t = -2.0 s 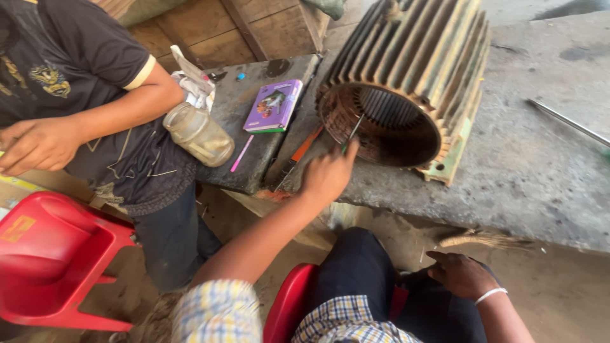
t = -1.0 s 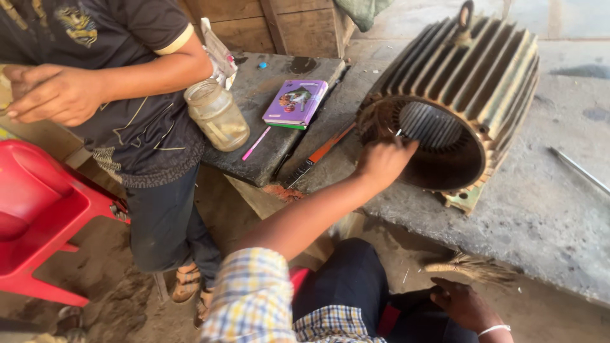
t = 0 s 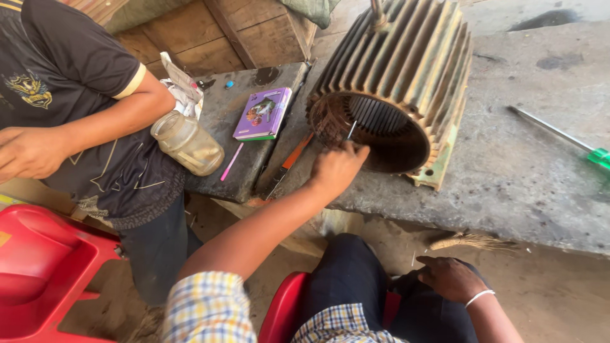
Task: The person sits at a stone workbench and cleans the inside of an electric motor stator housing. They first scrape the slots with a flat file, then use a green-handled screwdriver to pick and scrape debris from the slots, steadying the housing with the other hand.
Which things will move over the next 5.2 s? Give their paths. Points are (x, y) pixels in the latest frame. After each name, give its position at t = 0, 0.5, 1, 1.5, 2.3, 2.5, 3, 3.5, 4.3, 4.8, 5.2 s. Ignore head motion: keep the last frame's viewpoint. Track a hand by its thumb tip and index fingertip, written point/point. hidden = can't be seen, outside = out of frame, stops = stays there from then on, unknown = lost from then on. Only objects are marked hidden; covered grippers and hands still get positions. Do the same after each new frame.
small green-handled screwdriver: (350, 133) (312, 179) (319, 159) (340, 129) (325, 139) (335, 126) (344, 121) (340, 122) (341, 124) (345, 123) (344, 130)
left hand: (350, 152)/(358, 144) (302, 199)/(307, 189) (309, 181)/(309, 171) (332, 152)/(339, 142) (314, 167)/(323, 154) (328, 146)/(332, 133) (338, 142)/(349, 127) (338, 131)/(333, 124) (340, 135)/(336, 122) (341, 140)/(341, 131) (350, 145)/(340, 141)

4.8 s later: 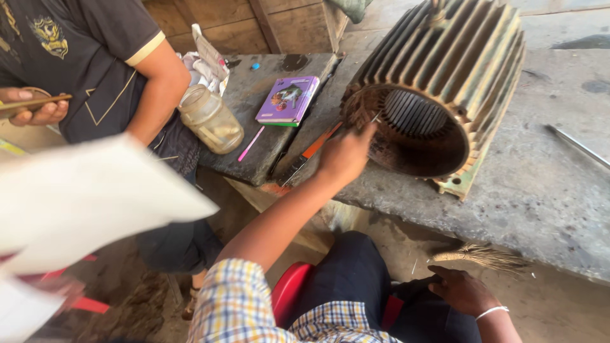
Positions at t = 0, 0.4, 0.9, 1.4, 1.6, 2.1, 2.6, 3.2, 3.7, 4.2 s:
small green-handled screwdriver: (374, 120) (371, 128) (374, 129) (375, 123) (352, 177) (370, 163) (394, 137) (383, 148) (372, 156) (393, 134)
left hand: (367, 137)/(368, 128) (374, 143)/(365, 138) (370, 153)/(377, 143) (365, 144)/(377, 129) (345, 197)/(338, 189) (363, 184)/(357, 177) (385, 157)/(392, 149) (369, 173)/(376, 155) (357, 178)/(359, 168) (386, 153)/(390, 146)

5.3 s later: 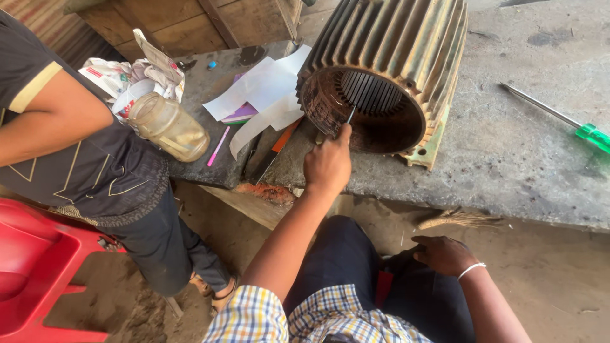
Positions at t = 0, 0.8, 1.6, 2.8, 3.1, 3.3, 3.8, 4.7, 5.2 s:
small green-handled screwdriver: (351, 115) (352, 118) (357, 109) (352, 122) (351, 126) (352, 134) (338, 158) (318, 148) (316, 145)
left hand: (338, 148)/(341, 127) (349, 127)/(348, 138) (357, 114)/(348, 110) (346, 148)/(336, 140) (348, 148)/(340, 154) (346, 151)/(338, 150) (335, 172)/(326, 174) (312, 170)/(306, 163) (311, 171)/(307, 162)

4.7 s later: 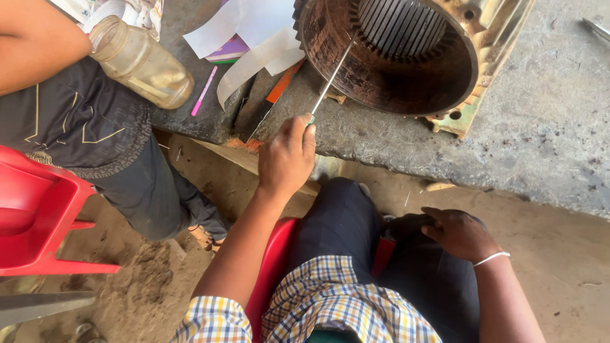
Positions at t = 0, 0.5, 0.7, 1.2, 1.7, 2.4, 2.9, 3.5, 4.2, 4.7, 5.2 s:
small green-handled screwdriver: (322, 99) (319, 95) (317, 92) (344, 39) (341, 45) (313, 120) (375, 86) (401, 52) (407, 27) (391, 52) (390, 68)
left hand: (313, 127)/(306, 117) (312, 127)/(307, 116) (311, 121)/(305, 111) (335, 65)/(335, 49) (333, 69)/(318, 58) (304, 151)/(300, 134) (398, 126)/(397, 122) (412, 109)/(409, 77) (443, 94)/(429, 86) (428, 142)/(409, 127) (410, 156)/(393, 146)

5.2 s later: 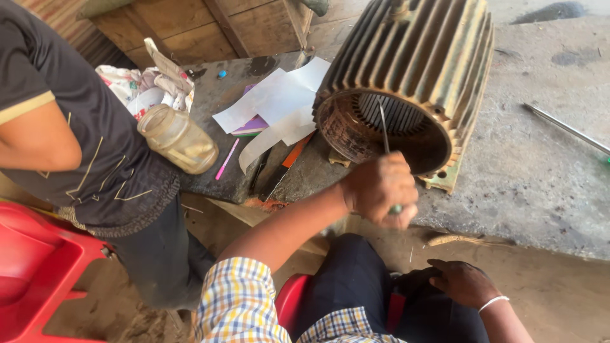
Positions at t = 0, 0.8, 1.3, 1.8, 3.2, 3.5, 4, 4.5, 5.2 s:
small green-handled screwdriver: (386, 143) (388, 122) (383, 124) (381, 153) (382, 157) (389, 153) (386, 163) (380, 149) (378, 158)
left hand: (410, 211)/(395, 203) (414, 174)/(402, 163) (407, 178)/(397, 167) (401, 167)/(389, 157) (398, 167)/(389, 157) (415, 166)/(404, 161) (406, 182)/(393, 172) (418, 197)/(399, 190) (396, 166)/(386, 157)
right hand: (432, 281)/(430, 260) (427, 283)/(425, 262) (426, 285)/(423, 264) (422, 287)/(420, 267) stops

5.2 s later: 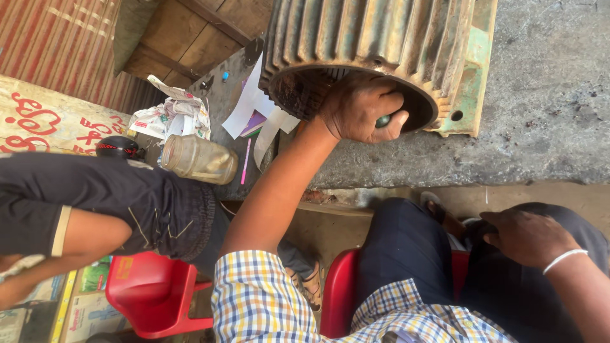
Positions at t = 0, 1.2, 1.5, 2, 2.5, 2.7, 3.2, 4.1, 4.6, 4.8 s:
small green-handled screwdriver: (378, 114) (401, 105) (338, 139) (357, 129) (381, 128) (380, 116) (355, 119) (364, 91) (356, 103) (375, 134)
left hand: (401, 117)/(388, 109) (431, 107)/(416, 109) (400, 194)/(376, 191) (413, 196)/(385, 189) (399, 130)/(388, 122) (402, 116)/(389, 110) (417, 168)/(388, 167) (418, 147)/(395, 143) (398, 168)/(378, 161) (398, 135)/(383, 128)

